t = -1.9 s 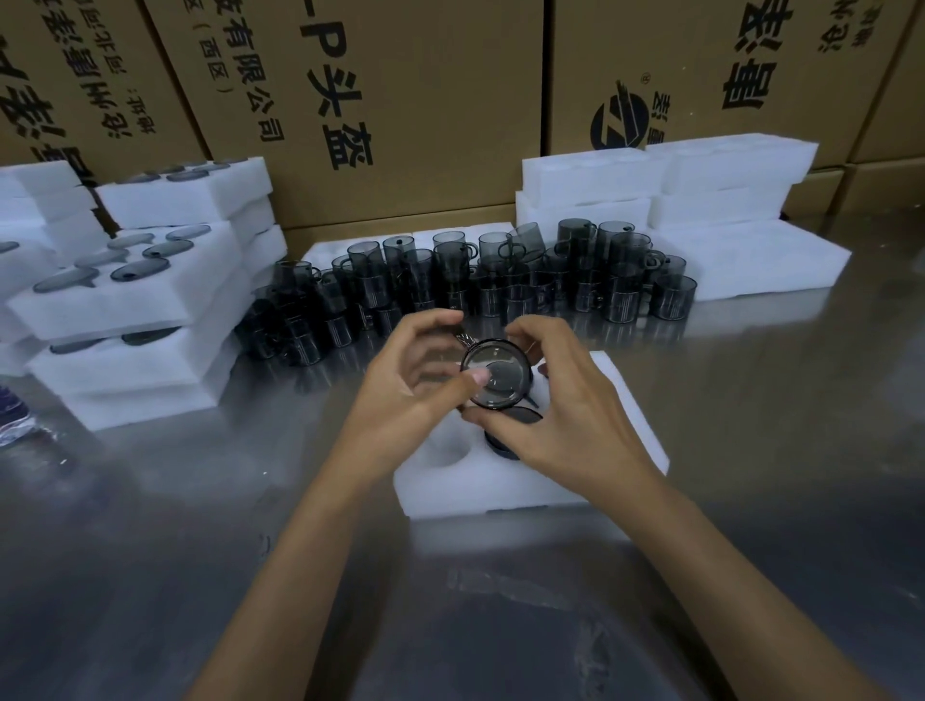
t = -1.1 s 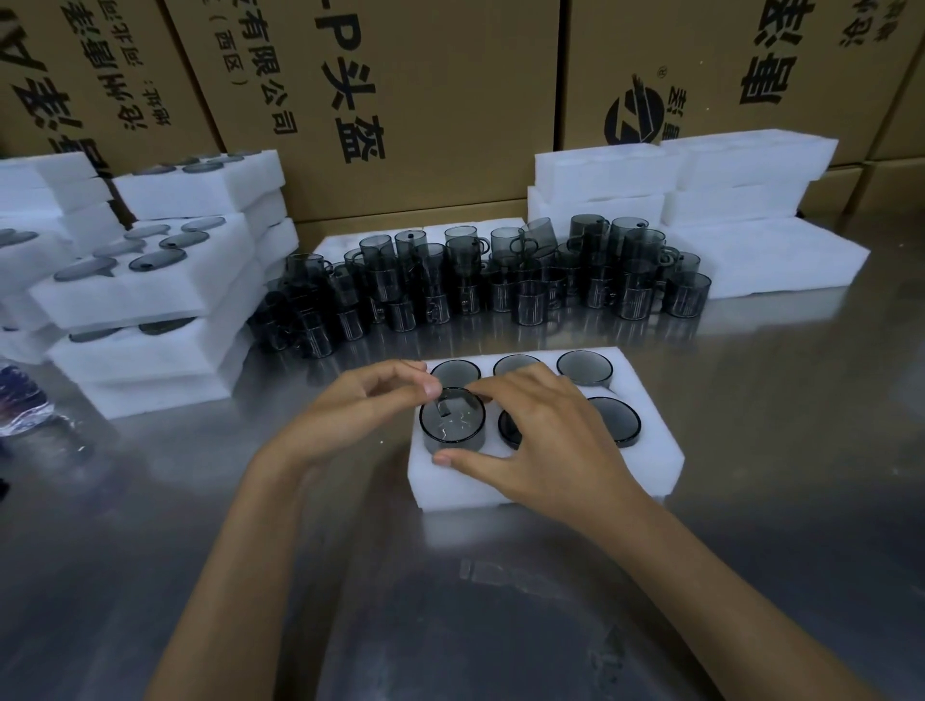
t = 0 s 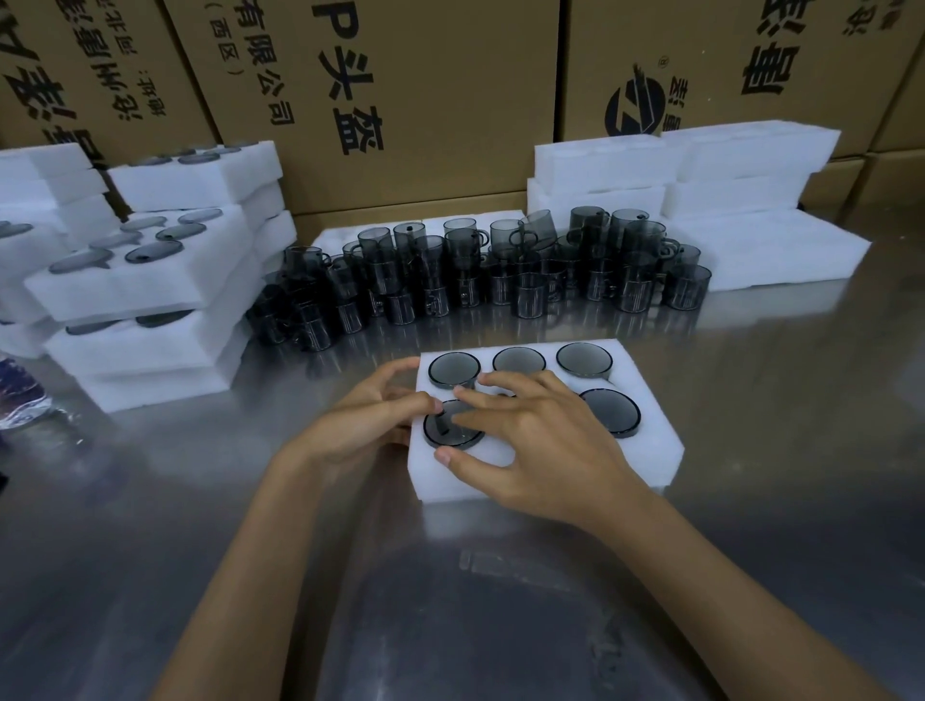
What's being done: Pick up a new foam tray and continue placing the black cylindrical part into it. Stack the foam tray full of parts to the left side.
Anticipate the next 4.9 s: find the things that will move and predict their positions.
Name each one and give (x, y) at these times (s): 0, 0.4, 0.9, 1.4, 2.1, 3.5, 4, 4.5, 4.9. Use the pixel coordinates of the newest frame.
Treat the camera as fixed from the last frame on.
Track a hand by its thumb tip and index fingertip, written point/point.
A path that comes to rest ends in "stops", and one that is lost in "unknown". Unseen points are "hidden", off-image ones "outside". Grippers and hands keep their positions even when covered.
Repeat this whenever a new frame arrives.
white foam tray: (543, 423) (540, 421) (500, 355) (517, 298) (125, 169) (152, 216) stops
white foam tray: (769, 247) (769, 247) (769, 247) (769, 247) (769, 247) (769, 247) (771, 240) (775, 190) (630, 301)
smoky black cup: (454, 425) (455, 424) (415, 363) (450, 326) (61, 148) hidden hidden hidden hidden
left hand: (447, 409)/(439, 363) (449, 414)/(447, 424) (415, 365)/(430, 356) (462, 352)/(471, 346) (196, 144)/(174, 198) (586, 353)/(572, 334) (588, 319)/(581, 315) (590, 319)/(581, 326) (484, 319)/(505, 317)
right hand: (442, 451)/(449, 424) (606, 358)/(644, 408) (612, 315)/(580, 336) (616, 319)/(586, 320) (608, 339)/(602, 336) (682, 321)/(681, 296) (736, 277)/(733, 249) (733, 251)/(741, 209) (590, 376)/(569, 330)

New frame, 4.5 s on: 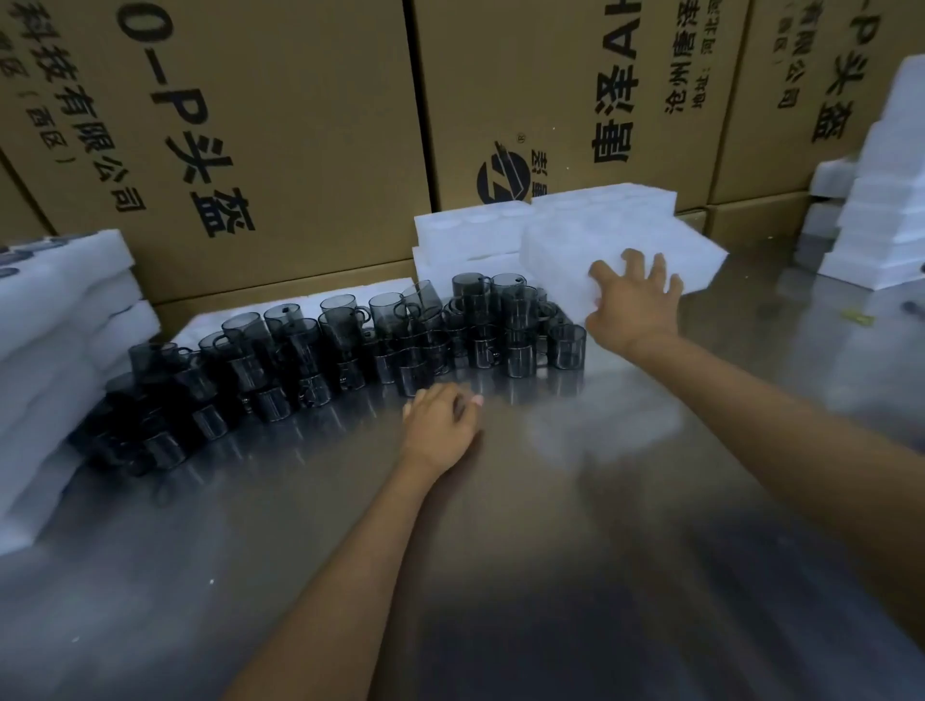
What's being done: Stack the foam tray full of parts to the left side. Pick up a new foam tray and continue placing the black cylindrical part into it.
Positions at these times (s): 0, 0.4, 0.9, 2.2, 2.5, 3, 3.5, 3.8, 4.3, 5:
white foam tray: (619, 257) (470, 403) (453, 488) (449, 560) (449, 560) (449, 560) (449, 560) (446, 555) (400, 547) (414, 540)
smoky black cup: hidden hidden (485, 340) (337, 470) (337, 488) (345, 495) (349, 501) (341, 498) (295, 501) (295, 501)
smoky black cup: (413, 373) (413, 373) (413, 373) (413, 373) (413, 373) (413, 373) (413, 373) (413, 373) (413, 373) (394, 386)
left hand: (474, 394)/(469, 400) (345, 419)/(372, 411) (350, 444)/(342, 420) (337, 488)/(335, 456) (351, 473)/(352, 438) (350, 474)/(359, 453) (362, 510)/(337, 449) (347, 502)/(331, 448) (298, 477)/(293, 451) (298, 474)/(296, 454)
right hand: (595, 314)/(597, 273) (450, 483)/(427, 429) (485, 357)/(474, 336) (388, 472)/(393, 471) (379, 501)/(386, 494) (393, 480)/(372, 442) (394, 509)/(370, 473) (381, 507)/(361, 463) (420, 391)/(410, 346) (375, 398)/(396, 364)

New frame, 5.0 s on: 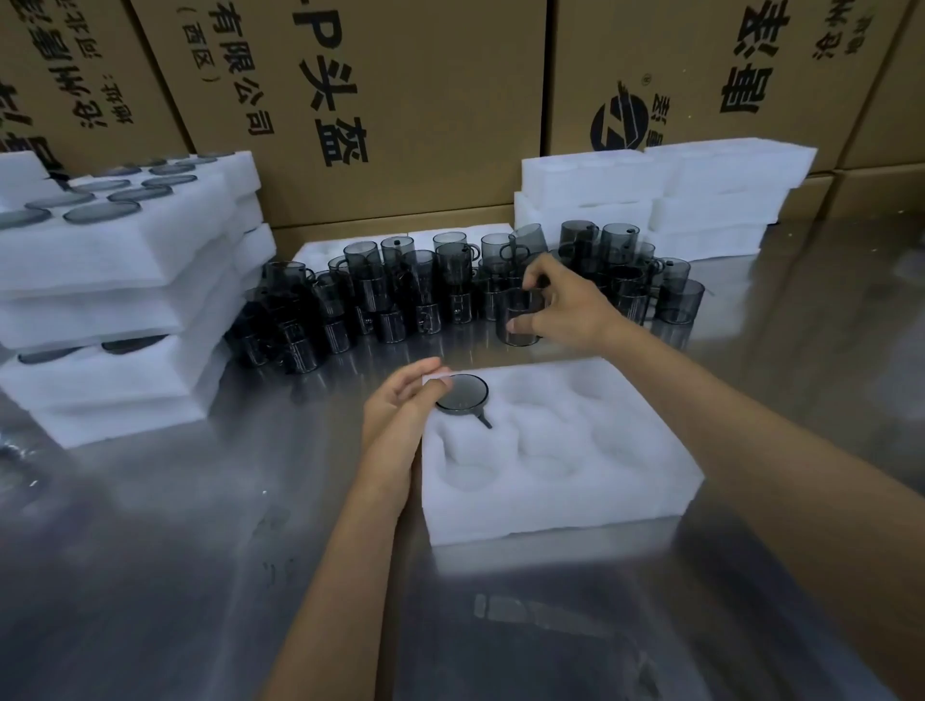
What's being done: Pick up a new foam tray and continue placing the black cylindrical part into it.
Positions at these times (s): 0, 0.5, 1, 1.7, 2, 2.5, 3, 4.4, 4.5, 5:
smoky black cup: (519, 317) (550, 362) (538, 370) (536, 375) (535, 379) (530, 387) (538, 387) stops
smoky black cup: (630, 304) (630, 304) (630, 304) (630, 304) (630, 304) (630, 304) (630, 304) (638, 350) (624, 358) (604, 358)
left hand: (449, 380)/(445, 362) (530, 386)/(523, 327) (521, 371)/(518, 326) (515, 367)/(508, 334) (515, 376)/(510, 344) (511, 386)/(505, 358) (512, 356)/(502, 362) (555, 333)/(567, 302) (586, 351)/(584, 300) (596, 382)/(588, 311)
right hand: (508, 324)/(529, 294) (520, 392)/(553, 338) (609, 387)/(560, 338) (592, 396)/(558, 338) (595, 395)/(554, 349) (592, 398)/(543, 364) (647, 350)/(664, 307) (625, 371)/(653, 311) (618, 388)/(636, 329) (629, 369)/(634, 310)

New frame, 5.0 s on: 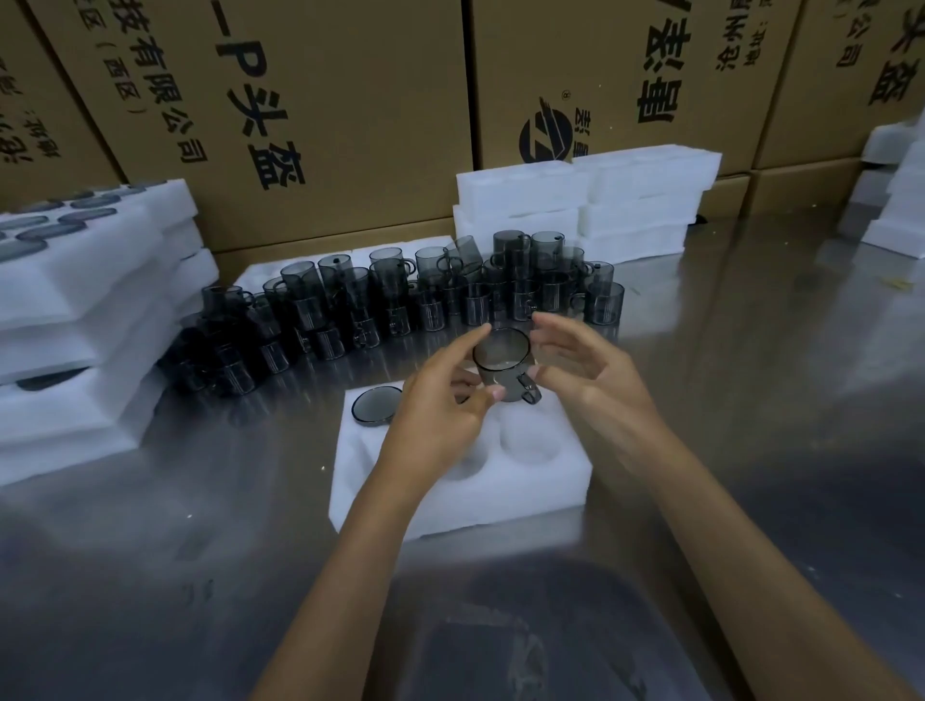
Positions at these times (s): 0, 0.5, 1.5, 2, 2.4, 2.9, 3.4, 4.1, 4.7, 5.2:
smoky black cup: (504, 363) (512, 371) (508, 384) (503, 376) stops
smoky black cup: (606, 304) (606, 304) (606, 304) (604, 301) (603, 315) (562, 355) (515, 404) (527, 434) (529, 437) (520, 421)
left hand: (500, 386)/(489, 320) (508, 386)/(490, 327) (493, 380)/(489, 368) (479, 367)/(482, 376) (479, 366)/(486, 373) (476, 376)/(489, 357) (475, 373)/(476, 360) (499, 400)/(504, 395) (499, 410)/(495, 387) (427, 317)/(441, 314)
right hand: (527, 372)/(530, 317) (542, 371)/(524, 332) (565, 370)/(552, 347) (581, 315)/(634, 286) (580, 324)/(617, 315) (519, 361)/(547, 342) (489, 424)/(494, 377) (513, 396)/(511, 399) (534, 401)/(521, 384) (546, 349)/(535, 366)

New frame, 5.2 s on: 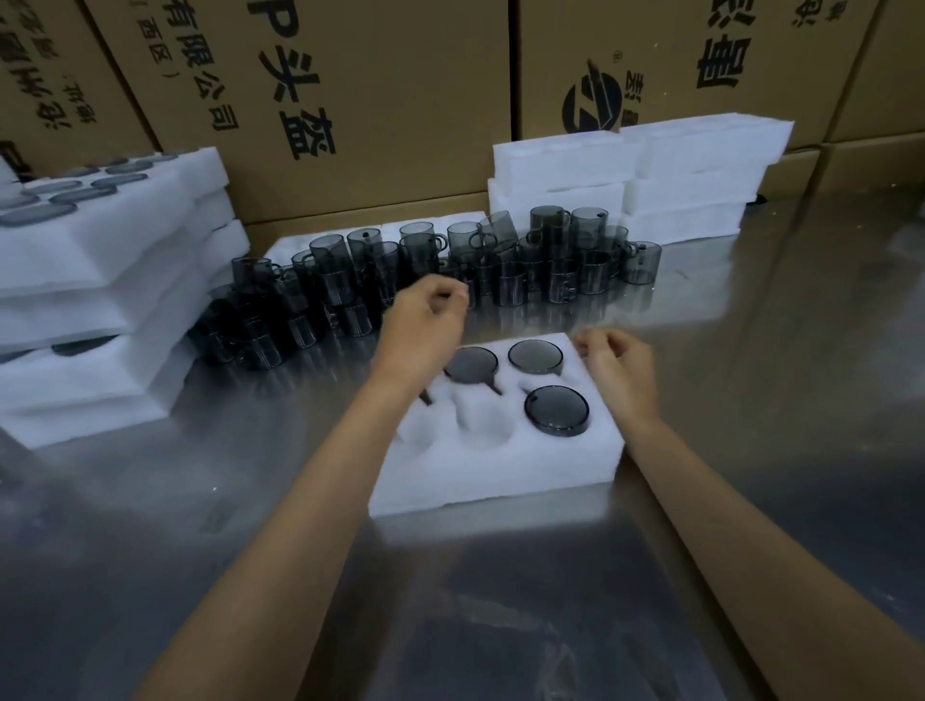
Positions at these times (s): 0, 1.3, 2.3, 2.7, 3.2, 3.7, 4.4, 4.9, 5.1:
smoky black cup: hidden (476, 355) (470, 410) (477, 421) stops
smoky black cup: hidden hidden (280, 292) (280, 292) (280, 292) (320, 278) (363, 328) (393, 383) (380, 406)
left hand: (459, 294)/(474, 291) (464, 373)/(472, 370) (462, 404)/(465, 351) (473, 416)/(471, 370) (398, 360)/(407, 333) (333, 295)/(332, 282) (382, 352)/(379, 352) (436, 420)/(401, 342) (430, 436)/(409, 352)
right hand: (585, 334)/(571, 351) (551, 300)/(531, 287) (492, 380)/(477, 378) (490, 401)/(489, 400) (593, 327)/(573, 333) (610, 348)/(596, 374) (547, 315)/(529, 316) (428, 368)/(423, 369) (413, 382)/(404, 383)

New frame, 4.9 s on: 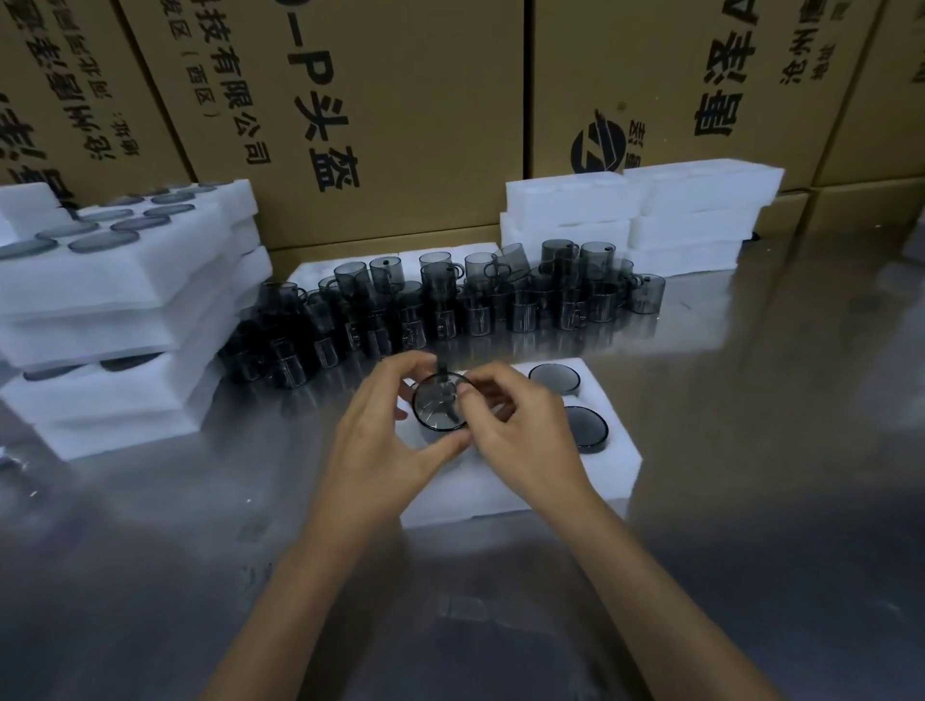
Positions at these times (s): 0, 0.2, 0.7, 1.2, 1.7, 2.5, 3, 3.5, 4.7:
white foam tray: (513, 442) (513, 442) (513, 442) (513, 442) (513, 442) (513, 442) (513, 442) (510, 443) (118, 486)
smoky black cup: (433, 392) (433, 392) (433, 392) (433, 392) (433, 392) (433, 392) (433, 392) (433, 392) (81, 440)
smoky black cup: (494, 384) (494, 384) (494, 384) (494, 384) (494, 384) (494, 384) (494, 384) (494, 384) (158, 423)
smoky black cup: (554, 379) (554, 379) (554, 379) (554, 379) (554, 379) (554, 379) (554, 379) (554, 379) (228, 406)
smoky black cup: (580, 429) (580, 429) (580, 429) (580, 429) (580, 429) (580, 429) (580, 429) hidden (203, 444)
smoky black cup: (504, 436) (504, 436) (504, 436) (504, 436) (504, 436) (504, 436) (504, 436) (504, 436) (115, 466)
smoky black cup: (441, 400) (428, 421) (429, 440) (431, 443) (434, 445) (428, 446) (428, 451) (434, 451) (11, 489)
left hand: (469, 437)/(441, 364) (464, 452)/(445, 374) (421, 429)/(434, 394) (414, 430)/(429, 398) (415, 443)/(426, 397) (412, 453)/(401, 390) (420, 449)/(439, 410) (421, 438)/(439, 444) unknown
right hand: (461, 389)/(456, 390) (448, 401)/(439, 402) (446, 412)/(440, 416) (450, 414)/(443, 400) (459, 417)/(447, 414) (440, 442)/(433, 413) (435, 441)/(438, 418) (573, 390)/(601, 371) (224, 429)/(274, 430)

